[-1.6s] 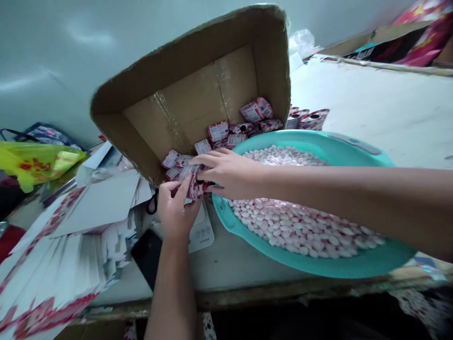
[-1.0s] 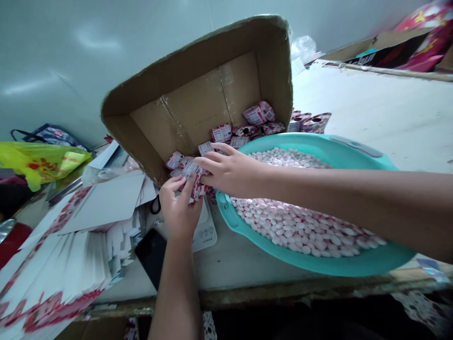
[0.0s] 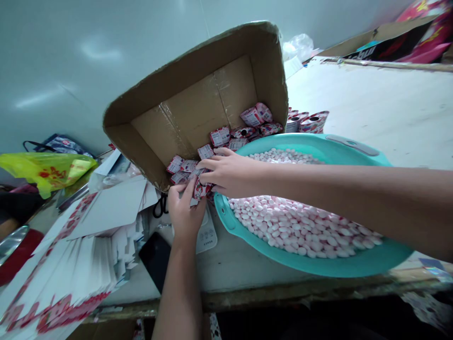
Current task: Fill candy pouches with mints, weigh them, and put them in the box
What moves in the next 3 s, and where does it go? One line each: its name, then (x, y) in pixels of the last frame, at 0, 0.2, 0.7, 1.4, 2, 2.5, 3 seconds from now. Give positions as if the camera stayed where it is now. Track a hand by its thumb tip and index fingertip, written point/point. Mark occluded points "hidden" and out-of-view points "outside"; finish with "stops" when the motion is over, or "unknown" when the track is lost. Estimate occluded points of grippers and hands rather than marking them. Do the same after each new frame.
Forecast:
pink strawberry candy pouch: (199, 187) (198, 186) (202, 187) (200, 185) (180, 183) (181, 207) (181, 207)
left hand: (200, 192)/(194, 175) (198, 192)/(192, 176) (201, 193)/(199, 177) (202, 192)/(197, 177) (184, 189)/(175, 178) (185, 217)/(180, 205) (188, 214)/(183, 199)
right hand: (213, 185)/(206, 183) (213, 184)/(209, 184) (215, 185)/(211, 182) (215, 180)/(210, 182) (221, 185)/(214, 193) (218, 194)/(207, 202) (224, 201)/(219, 213)

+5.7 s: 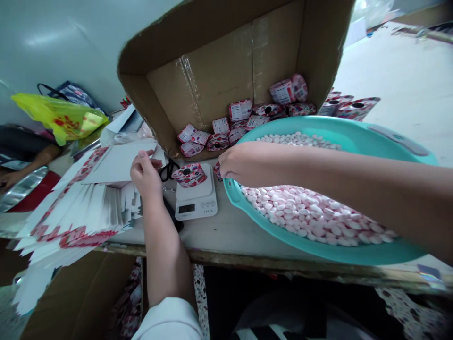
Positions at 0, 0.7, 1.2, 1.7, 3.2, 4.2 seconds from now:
pink strawberry candy pouch: (190, 175) (190, 175) (189, 173) (194, 162) (356, 109) (352, 109)
left hand: (139, 150)/(154, 153) (150, 149)/(164, 157) (197, 180)/(192, 166) (202, 162)/(184, 145) (288, 150)/(279, 154) unknown

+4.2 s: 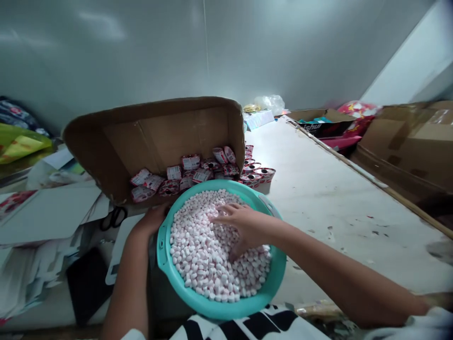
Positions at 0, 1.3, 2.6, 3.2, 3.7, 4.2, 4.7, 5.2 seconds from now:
pink strawberry candy pouch: hidden (135, 207) (131, 234) (126, 230) stops
right hand: (234, 259)/(209, 222) (227, 227)/(224, 222) (222, 227)/(223, 225) (224, 228)/(223, 219) (222, 243)/(219, 223) (226, 228)/(229, 226) (212, 214)/(212, 214) (121, 221)/(123, 218)

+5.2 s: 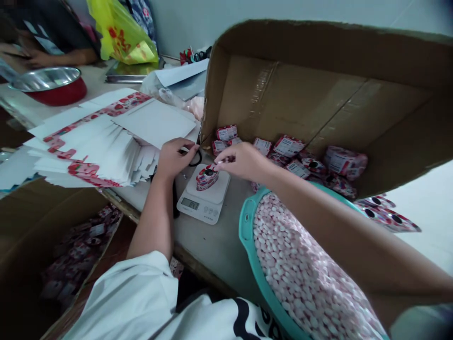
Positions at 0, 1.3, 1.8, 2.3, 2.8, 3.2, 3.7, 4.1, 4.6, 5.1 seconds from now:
left hand: (195, 146)/(193, 148) (186, 139)/(183, 146) (184, 137)/(181, 146) (192, 143)/(190, 148) (218, 173)/(216, 172) (237, 167)/(238, 169) (279, 258)/(290, 236) (193, 136)/(192, 131) (199, 144)/(199, 148) (217, 178)/(213, 174)
right hand: (215, 166)/(215, 165) (241, 171)/(235, 172) (249, 173)/(245, 173) (314, 229)/(308, 227) (334, 229)/(326, 223) (330, 224)/(326, 218) (326, 225)/(324, 219) (313, 237)/(307, 225) (313, 241)/(313, 239) (311, 240)/(310, 238)

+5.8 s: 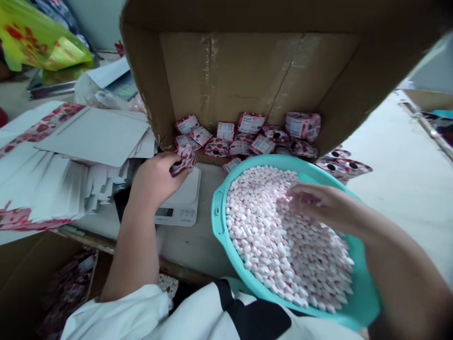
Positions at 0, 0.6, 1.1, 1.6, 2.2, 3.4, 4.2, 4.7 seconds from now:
pink strawberry candy pouch: (183, 160) (375, 174) (370, 206) (336, 209) (311, 212) (338, 194) (223, 178) (168, 180)
left hand: (192, 169)/(185, 166) (390, 191)/(341, 155) (305, 150)/(320, 165) unknown
right hand: (287, 200)/(287, 199) (381, 200)/(360, 171) (350, 205)/(368, 168) (315, 210)/(340, 193) (300, 218)/(315, 199) (322, 203)/(326, 183) (282, 216)/(288, 175) (291, 207)/(288, 177)

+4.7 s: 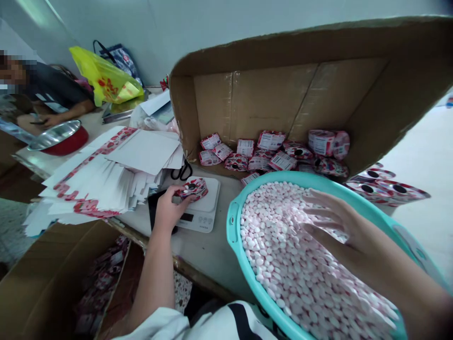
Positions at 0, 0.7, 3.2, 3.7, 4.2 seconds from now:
left hand: (193, 195)/(186, 189) (191, 195)/(192, 192) (166, 176)/(179, 173) (169, 178)/(184, 176) (196, 191)/(193, 177)
right hand: (308, 225)/(306, 195) (304, 227)/(297, 206) unknown

